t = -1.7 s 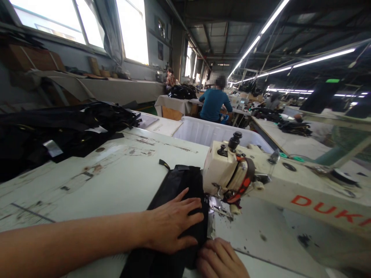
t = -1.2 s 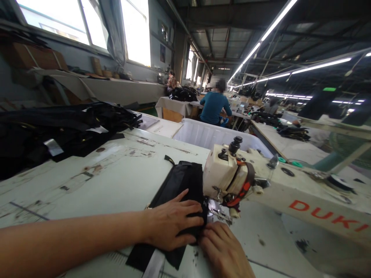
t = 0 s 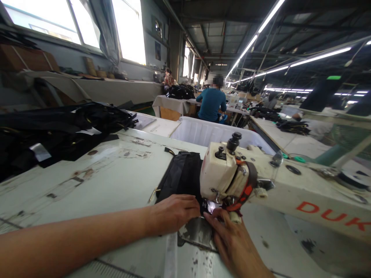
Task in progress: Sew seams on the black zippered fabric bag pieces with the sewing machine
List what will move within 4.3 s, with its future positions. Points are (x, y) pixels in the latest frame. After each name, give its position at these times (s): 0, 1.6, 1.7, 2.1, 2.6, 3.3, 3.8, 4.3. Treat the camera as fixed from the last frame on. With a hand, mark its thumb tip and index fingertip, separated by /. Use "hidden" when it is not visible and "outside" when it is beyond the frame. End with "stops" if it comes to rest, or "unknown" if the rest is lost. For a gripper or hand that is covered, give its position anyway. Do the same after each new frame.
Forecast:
black zippered fabric bag piece: (181, 185) (154, 231) (155, 227) (158, 235) (158, 237) (157, 240) (153, 235) (153, 235)
left hand: (197, 215)/(202, 219) outside (183, 275)/outside (186, 248)/(181, 256) (189, 246)/(186, 247) outside/(209, 266) outside/(227, 253) (209, 276)/(224, 253)

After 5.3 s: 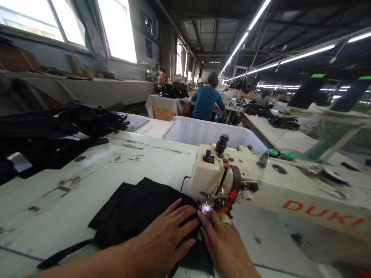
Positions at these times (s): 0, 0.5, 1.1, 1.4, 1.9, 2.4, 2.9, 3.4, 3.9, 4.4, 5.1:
black zippered fabric bag piece: (148, 219) (145, 223) (150, 220) (152, 223) (151, 221) (153, 217) (153, 220) (154, 217) stops
left hand: (192, 242)/(204, 223) (197, 240)/(205, 220) outside/(183, 254) (183, 277)/(186, 255) (180, 252)/(187, 241) (177, 252)/(187, 243) (178, 249)/(184, 242) (170, 256)/(183, 245) (165, 232)/(165, 236) (175, 252)/(182, 243) (179, 251)/(182, 246)
right hand: (206, 228)/(199, 212) (212, 231)/(202, 216) (219, 260)/(221, 246) (214, 235)/(210, 233) (207, 255)/(202, 246) (201, 244)/(199, 240) (196, 247)/(190, 245) (194, 244)/(188, 246) (196, 250)/(187, 246) (200, 246)/(190, 244) (193, 248)/(188, 249)

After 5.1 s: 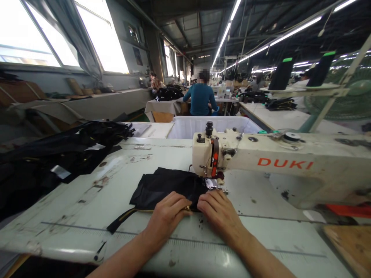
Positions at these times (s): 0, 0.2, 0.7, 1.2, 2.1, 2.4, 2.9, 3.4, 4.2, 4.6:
black zippered fabric bag piece: (170, 189) (170, 189) (168, 189) (168, 189) (171, 194) (171, 194) (170, 194) stops
left hand: (192, 209)/(193, 206) (190, 207)/(193, 207) (190, 212)/(194, 212) (192, 218)/(191, 223) (189, 222)/(195, 219) (188, 221)/(195, 218) (187, 222)/(194, 219) (189, 221)/(195, 220) (194, 222)/(196, 222) (193, 221)/(193, 222)
right hand: (201, 207)/(198, 208) (201, 206)/(198, 208) (202, 207)/(202, 207) (203, 214)/(205, 217) (213, 210)/(202, 216) (211, 210)/(206, 219) (198, 216)/(195, 216) (200, 217)/(198, 220) (207, 196)/(210, 205) (206, 200)/(212, 207)

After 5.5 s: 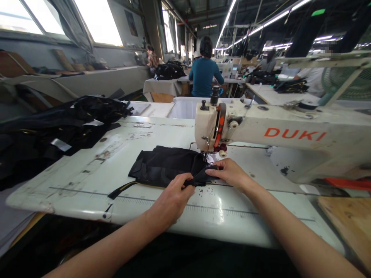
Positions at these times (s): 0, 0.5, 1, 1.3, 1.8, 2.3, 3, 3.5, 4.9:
left hand: (190, 191)/(196, 191) (189, 191)/(196, 192) (190, 192)/(197, 192) (190, 193)/(196, 193) (193, 190)/(195, 194) (190, 186)/(201, 184) (193, 186)/(206, 186) (191, 185)/(203, 186) (194, 184)/(197, 186)
right hand: (207, 172)/(214, 179) (200, 174)/(205, 177) (202, 173)/(206, 175) (203, 173)/(209, 176) (204, 175)/(209, 177) (207, 177)/(214, 180) (212, 175)/(219, 180) (204, 173)/(211, 183) (212, 191)/(201, 181)

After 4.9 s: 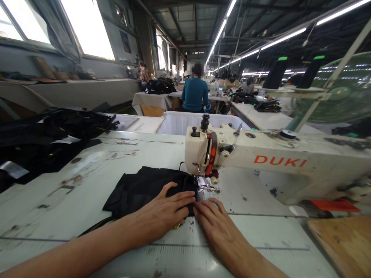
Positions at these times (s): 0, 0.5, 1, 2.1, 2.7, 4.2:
black zippered fabric bag piece: (152, 193) (151, 193) (152, 193) (154, 182) (157, 178) (159, 168)
left hand: (185, 216)/(188, 218) (183, 219)/(191, 215) (183, 218)/(198, 210) (185, 200)/(198, 196) (186, 196)/(197, 191) (186, 187)/(197, 184)
right hand: (205, 222)/(192, 211) (208, 222)/(191, 212) (208, 212)/(193, 203) (206, 200)/(195, 190) (210, 194)/(199, 188) (210, 197)/(196, 187)

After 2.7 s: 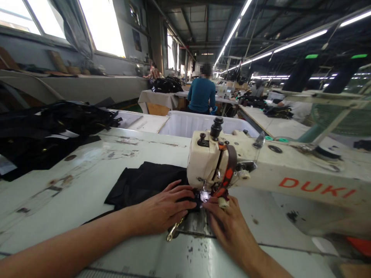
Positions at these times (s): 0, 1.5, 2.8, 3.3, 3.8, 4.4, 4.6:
black zippered fabric bag piece: (154, 188) (157, 175) stops
left hand: (186, 213)/(200, 208) (187, 202)/(199, 199) (195, 198)/(194, 200) (193, 197)/(194, 199) stops
right hand: (215, 214)/(202, 205) (214, 217)/(198, 202) (212, 218)/(200, 205) (209, 218)/(198, 201) (206, 216)/(197, 200) stops

